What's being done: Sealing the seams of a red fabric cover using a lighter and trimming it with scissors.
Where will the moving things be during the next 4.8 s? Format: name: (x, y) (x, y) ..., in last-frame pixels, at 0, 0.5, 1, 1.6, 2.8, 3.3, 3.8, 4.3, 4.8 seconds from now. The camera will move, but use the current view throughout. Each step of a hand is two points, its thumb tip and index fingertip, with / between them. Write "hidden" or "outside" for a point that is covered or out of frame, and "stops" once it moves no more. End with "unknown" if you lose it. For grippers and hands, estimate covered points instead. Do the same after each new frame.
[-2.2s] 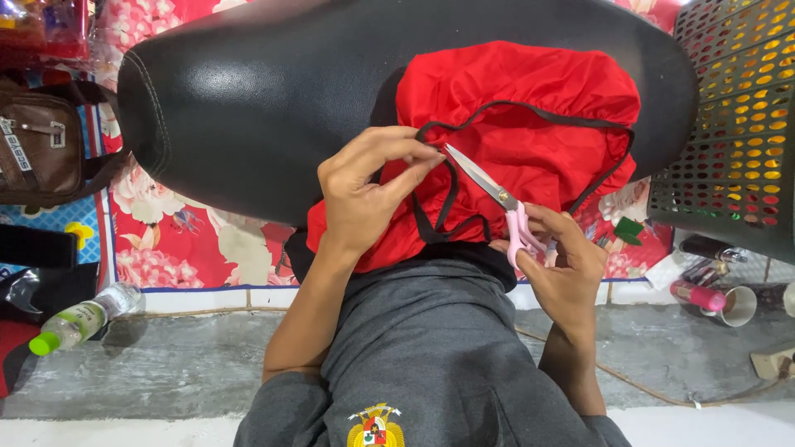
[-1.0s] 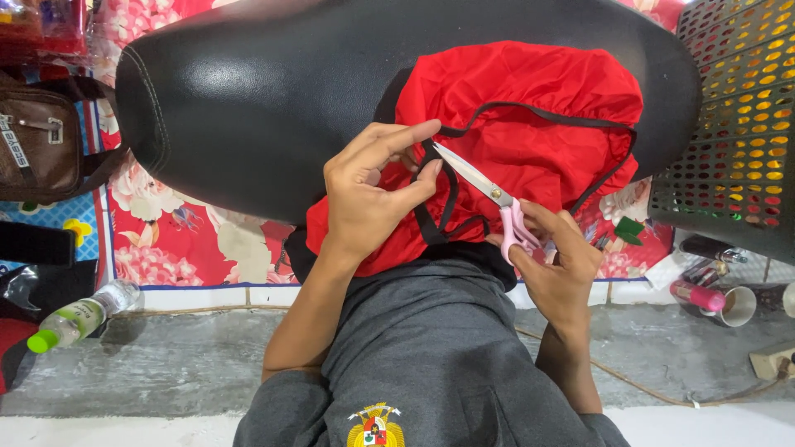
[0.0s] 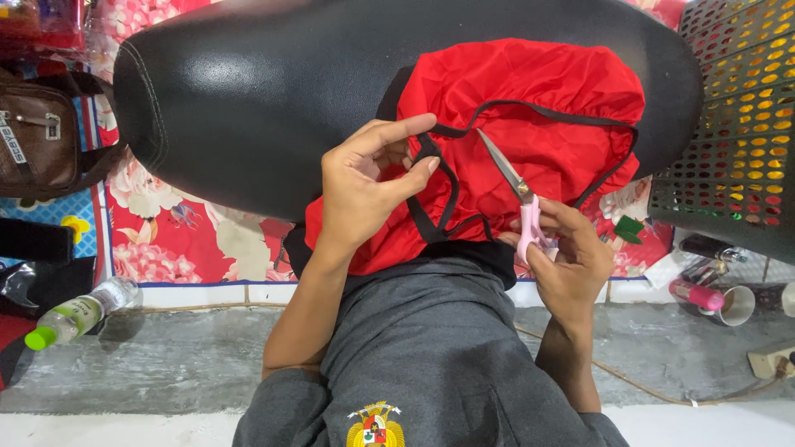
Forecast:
pink-handled scissors: (524, 195) (522, 196) (510, 201) (507, 197) (511, 203) (471, 221) (564, 188) (544, 186) (523, 183)
left hand: (436, 164)/(425, 119) (435, 168)/(423, 118) (437, 161)/(422, 115) (436, 164)/(425, 119) (406, 141)/(406, 115) (361, 185)/(358, 185) (145, 208)/(141, 211) (245, 159)/(217, 135) (443, 169)/(414, 128)
right hand: (513, 233)/(541, 200) (514, 237)/(539, 203) (504, 238)/(532, 206) (505, 236)/(527, 203) (514, 232)/(532, 210) (492, 238)/(503, 222) (555, 220)/(587, 200) (513, 235)/(550, 201) (494, 239)/(525, 203)

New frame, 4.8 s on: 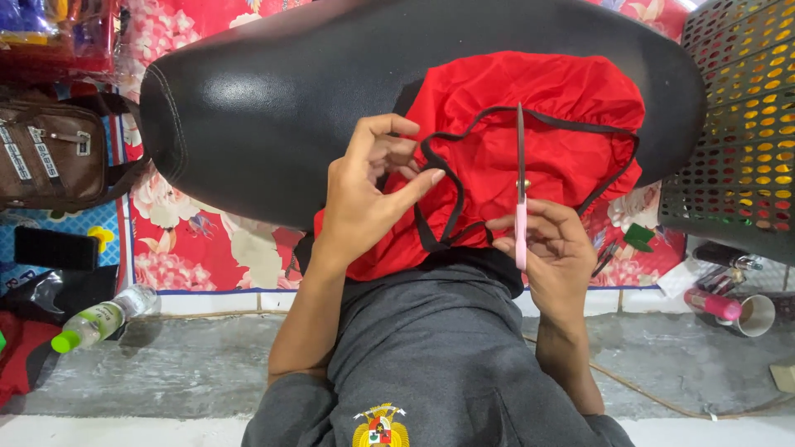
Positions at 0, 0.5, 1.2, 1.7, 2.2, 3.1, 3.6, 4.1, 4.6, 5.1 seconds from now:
pink-handled scissors: (522, 190) (499, 156) (510, 145) (508, 142) (495, 168) (491, 179) (526, 161) (517, 144) (509, 132) (531, 153)
left hand: (441, 176)/(413, 138) (460, 195)/(447, 154) (447, 201)/(446, 153) (450, 206)/(448, 153) (444, 176)/(440, 155) (423, 165)/(406, 159) (430, 164)/(417, 159) (438, 169)/(424, 160) (452, 180)/(431, 157) (464, 182)/(456, 158)
right hand: (495, 244)/(524, 209) (463, 206)/(507, 175) (467, 199)/(508, 164) (465, 199)/(502, 163) (454, 199)/(503, 172) (447, 217)/(497, 182) (467, 195)/(526, 170) (467, 182)/(518, 158) (463, 177)/(506, 150) (468, 197)/(523, 161)

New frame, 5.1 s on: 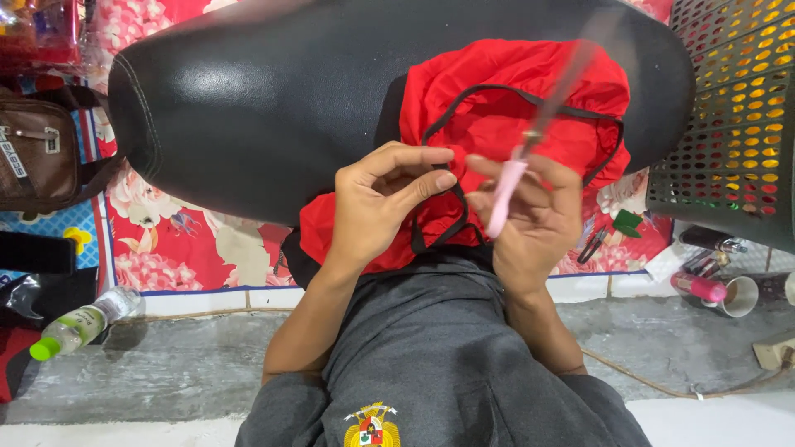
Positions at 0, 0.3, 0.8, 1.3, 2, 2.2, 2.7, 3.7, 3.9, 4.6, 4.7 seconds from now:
red fabric cover with black trim: (487, 148) (488, 147) (488, 146) (494, 146) (481, 152) (482, 152) (482, 152) (508, 148) (513, 146) (499, 150) (498, 151)
pink-handled scissors: (527, 144) (482, 136) (477, 141) (496, 98) (507, 205) (503, 208) (546, 194) (663, 176) (685, 169) (529, 209) (526, 207)
left hand: (458, 176)/(449, 150) (455, 172)/(445, 147) (453, 187)/(456, 170) (443, 172)/(435, 164) (430, 156)/(417, 148) (431, 154)/(417, 146) (432, 153)/(417, 147) (440, 172)/(433, 163) (445, 171)/(434, 166) (447, 171)/(440, 159) (444, 172)/(436, 159)
right hand: (462, 190)/(518, 152) (446, 196)/(486, 150) (455, 203)/(482, 157) (464, 177)/(496, 122) (497, 263)/(514, 208) (496, 264)/(511, 209) (531, 247)/(556, 202) (621, 201)/(649, 201) (630, 199)/(672, 194) (522, 254)/(544, 209) (519, 252)/(540, 207)

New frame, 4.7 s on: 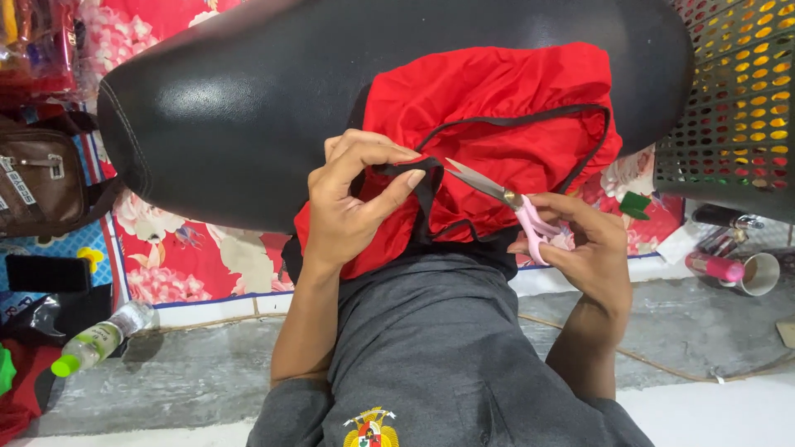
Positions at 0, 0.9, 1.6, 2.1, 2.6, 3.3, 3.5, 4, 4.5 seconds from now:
pink-handled scissors: (515, 200) (504, 200) (496, 200) (492, 198) (493, 198) (484, 200) (482, 198) (480, 194) (497, 189)
left hand: (420, 174)/(410, 162) (417, 181)/(416, 165) (411, 179)/(414, 165) (405, 176)/(412, 164) (404, 172)/(410, 161) (400, 169)/(409, 158) (398, 167)/(407, 154) (394, 160)/(403, 147) (394, 159)/(404, 146)
right hand: (512, 246)/(530, 199) (502, 244)/(514, 203) (502, 235)/(510, 199) (497, 232)/(503, 200) (505, 230)/(507, 199) (490, 234)/(495, 198) (488, 232)/(494, 198) (486, 223)/(492, 194) (496, 218)/(509, 189)

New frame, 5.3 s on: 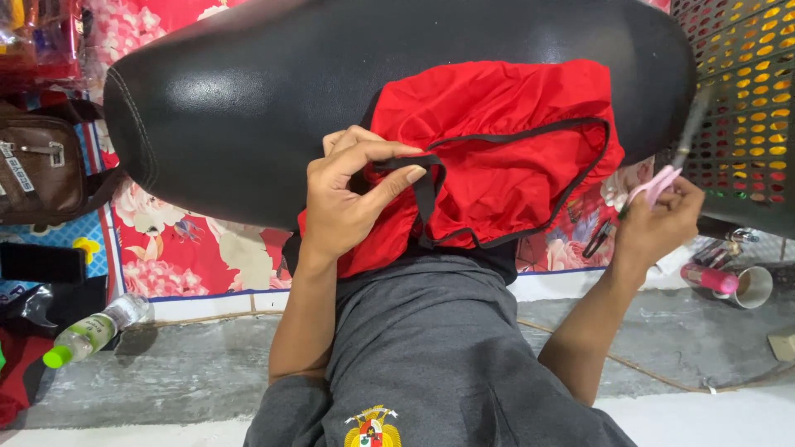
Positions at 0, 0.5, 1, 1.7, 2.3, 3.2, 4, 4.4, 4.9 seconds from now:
pink-handled scissors: (676, 161) (642, 178) (638, 190) (634, 204) (617, 204) (601, 199) (614, 201) stops
left hand: (420, 171)/(413, 155) (423, 174)/(412, 160) (422, 171)/(412, 159) (388, 165)/(357, 156) (372, 154)/(341, 150) (418, 174)/(412, 158) (429, 184)/(432, 172) stops
right hand: (644, 185)/(666, 181) (608, 179)/(625, 193) (587, 201)/(594, 204) (604, 229)/(636, 224) (595, 210)/(606, 215) (565, 229)/(584, 229) (478, 172)/(456, 187) (478, 167)/(460, 209) (484, 169)/(450, 200)

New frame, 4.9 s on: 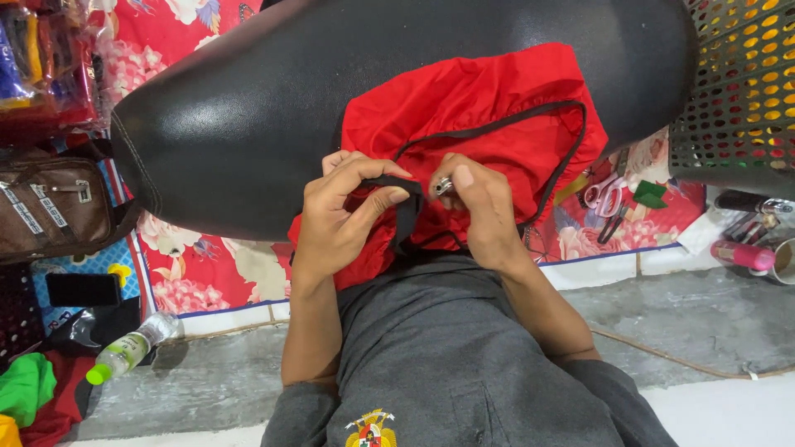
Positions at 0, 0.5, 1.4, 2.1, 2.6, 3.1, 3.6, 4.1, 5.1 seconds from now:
small lighter with metal top: (446, 186) (458, 225) (457, 185) (451, 185) (453, 206) (460, 197) (461, 204) (453, 208) (425, 190)
left hand: (405, 187)/(404, 173) (395, 186)/(395, 174) (407, 193)/(402, 187) (404, 191)/(403, 181) (404, 193)/(402, 182) (414, 221)/(393, 167) (400, 201)/(396, 188) (396, 194)/(396, 186) (393, 192)/(392, 187)
right hand: (462, 166)/(435, 200) (470, 225)/(418, 186) (466, 160)/(441, 191) (482, 182)/(435, 166) (460, 212)/(426, 173) (419, 198)/(424, 185) (422, 194)/(426, 198) (417, 196)/(419, 203) (442, 166)/(432, 209)

